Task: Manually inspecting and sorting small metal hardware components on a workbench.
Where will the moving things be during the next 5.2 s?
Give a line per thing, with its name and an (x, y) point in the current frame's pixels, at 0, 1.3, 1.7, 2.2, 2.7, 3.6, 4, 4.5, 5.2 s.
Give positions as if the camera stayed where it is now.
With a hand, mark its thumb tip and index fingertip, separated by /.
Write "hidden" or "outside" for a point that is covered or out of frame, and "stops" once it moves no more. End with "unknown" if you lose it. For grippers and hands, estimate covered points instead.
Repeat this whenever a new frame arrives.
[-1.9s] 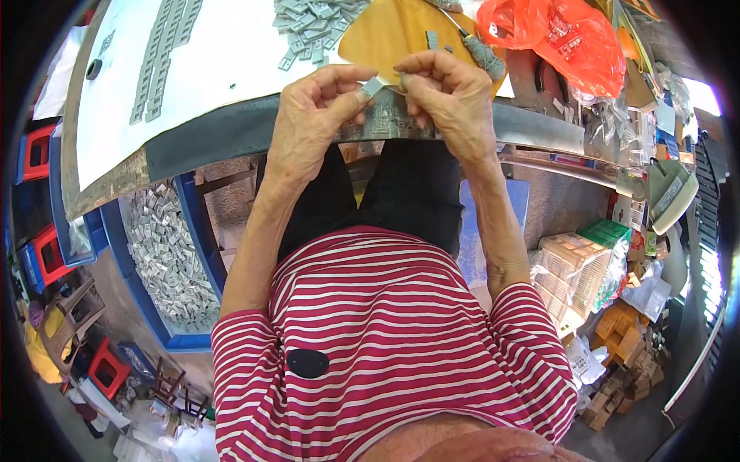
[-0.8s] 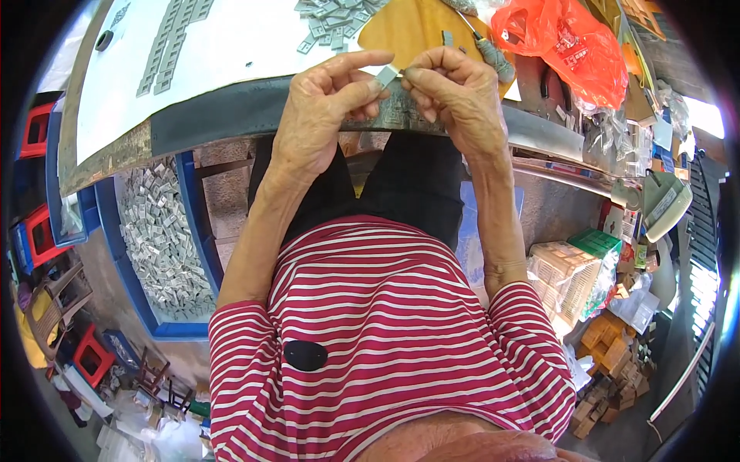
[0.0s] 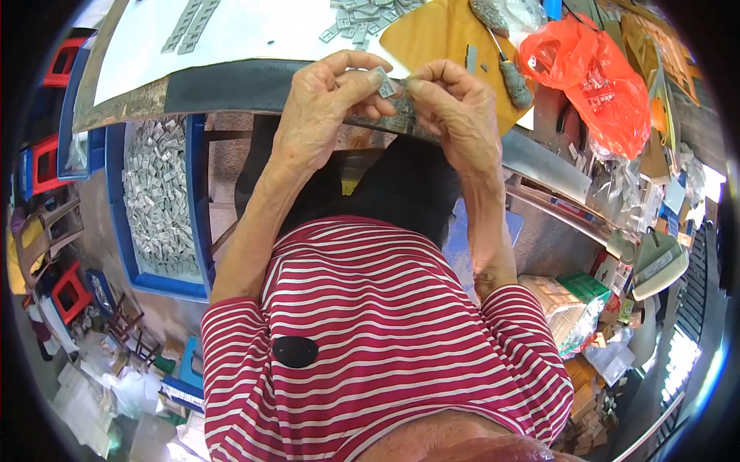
small grey rectangular plate: (385, 84) (376, 120) (379, 126) (380, 113) (374, 88) (362, 58) (305, 30) (251, 20) (243, 14)
left hand: (382, 76)/(386, 72) (367, 113)/(378, 104) (370, 116)/(383, 110) (372, 105)/(384, 98) (368, 94)/(372, 75) (351, 67)/(354, 50) (305, 42)/(302, 33) (251, 27)/(249, 21) (249, 16)/(246, 11)
right hand: (414, 83)/(412, 82) (393, 115)/(397, 106) (395, 122)/(399, 112) (395, 102)/(393, 103) (395, 79)/(394, 81) (379, 46)/(367, 54) (395, 46)/(381, 51) (409, 86)/(397, 81) (397, 114)/(388, 109)

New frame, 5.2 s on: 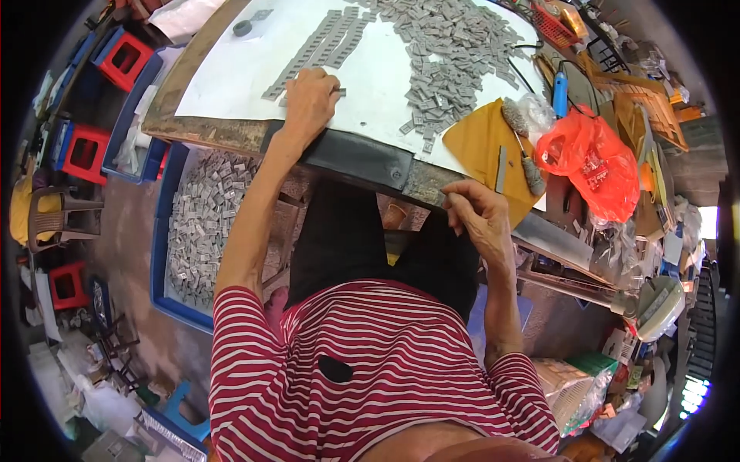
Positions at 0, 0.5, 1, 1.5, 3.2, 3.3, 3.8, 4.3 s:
small grey rectangular plate: (339, 91) (334, 80) (336, 78) hidden (332, 69) stops
left hand: (337, 93)/(336, 88) (329, 81)/(332, 72) (337, 84)/(322, 77) (330, 76)/(319, 75) (374, 118)/(375, 113) (374, 120)/(376, 114) (386, 120)/(387, 113) (404, 125)/(399, 121)
right hand: (453, 196)/(444, 193) (449, 205)/(441, 201) (441, 213)/(434, 210) (437, 217)/(430, 215) (515, 164)/(519, 163) stops

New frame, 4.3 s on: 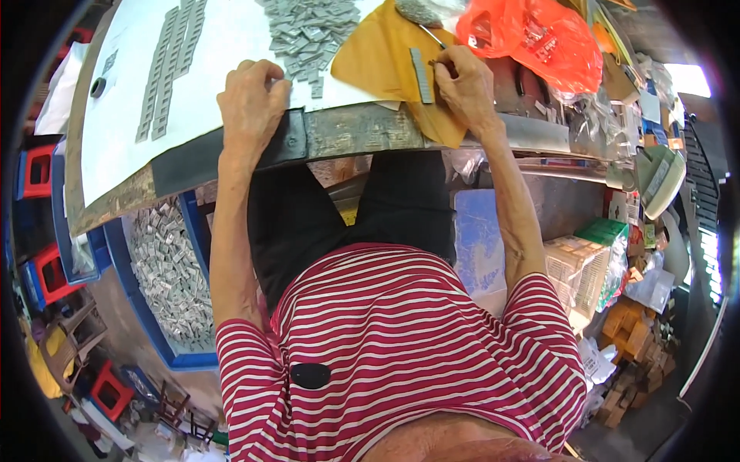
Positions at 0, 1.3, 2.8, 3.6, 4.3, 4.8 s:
small grey rectangular plate: hidden (295, 80) (358, 101) (344, 100) (341, 110) (355, 120)
left hand: (283, 82)/(277, 79) (296, 87)/(295, 77) (352, 101)/(352, 110) (348, 113)/(348, 88) (335, 98)/(338, 88) (348, 109)/(351, 107)
right hand: (440, 64)/(444, 62) (419, 72)/(416, 75) (369, 99)/(363, 97) (373, 96)/(370, 93) (371, 113)/(365, 107) (368, 121)/(370, 112)

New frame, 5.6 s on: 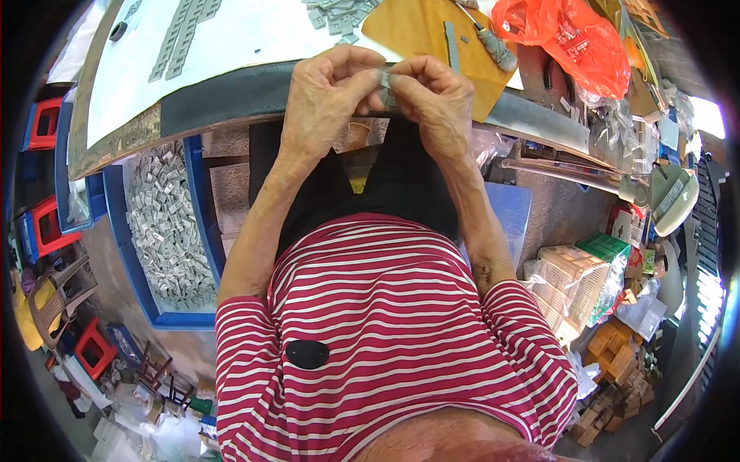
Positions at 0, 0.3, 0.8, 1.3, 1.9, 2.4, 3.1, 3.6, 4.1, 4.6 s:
small grey rectangular plate: (385, 81) (377, 67) (280, 31) (219, 34) (208, 30) hidden hidden (201, 26) stops
tiny shiny metal clip: hidden hidden hidden hidden hidden hidden hidden hidden (474, 28) (425, 48)
thin metal pin tool: hidden hidden hidden (415, 70) (449, 74) (468, 39) hidden hidden hidden hidden
left hand: (378, 75)/(385, 70) (371, 72)/(374, 54) (281, 38)/(277, 26) (218, 39)/(214, 32) (205, 33)/(205, 28) (197, 31)/(201, 23) (253, 28)/(259, 20) (306, 41)/(313, 32) (322, 42)/(329, 32) (393, 49)/(397, 38)
right hand: (393, 78)/(392, 76) (389, 63)/(385, 60) (406, 56)/(393, 52) (445, 78)/(433, 74) (476, 75)/(466, 68) (483, 46)/(478, 42) (467, 42)/(472, 39) (473, 38)/(478, 38) (481, 31)/(480, 40) (438, 44)/(436, 61)

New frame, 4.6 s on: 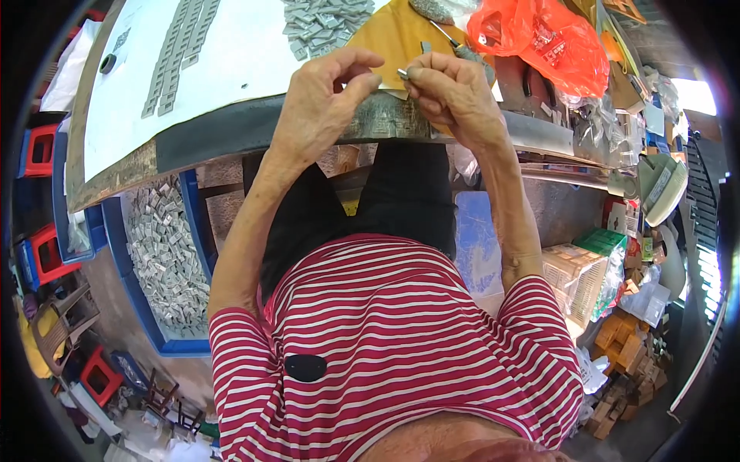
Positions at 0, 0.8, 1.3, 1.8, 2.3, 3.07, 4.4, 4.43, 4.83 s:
small grey rectangular plate: (327, 73) (327, 73) (333, 75) (338, 77) (352, 72) (351, 80) (370, 124) (370, 124) (377, 124)
tiny shiny metal clip: (402, 74) (394, 96) (388, 90) (383, 84) (376, 78) (364, 89) hidden hidden hidden
left hand: (373, 78)/(376, 66) (385, 99)/(382, 104) (324, 80)/(317, 72) (327, 80)/(330, 71) (344, 82)/(350, 62) (346, 90)/(353, 81) (358, 119)/(368, 117) (358, 120)/(368, 117) (367, 121)/(376, 117)
right hand: (414, 70)/(414, 86) (406, 95)/(401, 98) (408, 101)/(406, 102) (398, 103)/(394, 102) (385, 82)/(374, 77) (376, 91)/(364, 83) (381, 122)/(379, 113) (382, 122)/(379, 114) (386, 117)/(385, 109)

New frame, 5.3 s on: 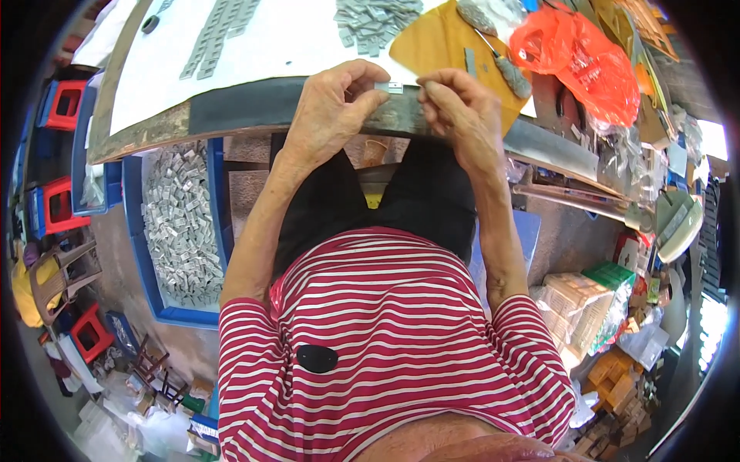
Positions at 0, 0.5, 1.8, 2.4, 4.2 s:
small grey rectangular plate: (390, 88) (270, 49) hidden hidden hidden
left hand: (382, 96)/(382, 83) (272, 53)/(267, 45) (232, 48)/(235, 41) (234, 44)/(234, 39) (344, 51)/(337, 45)
right hand: (431, 85)/(422, 83) (560, 420)/(639, 451) (476, 286)/(475, 289) (467, 254)/(460, 216) (490, 71)/(494, 68)

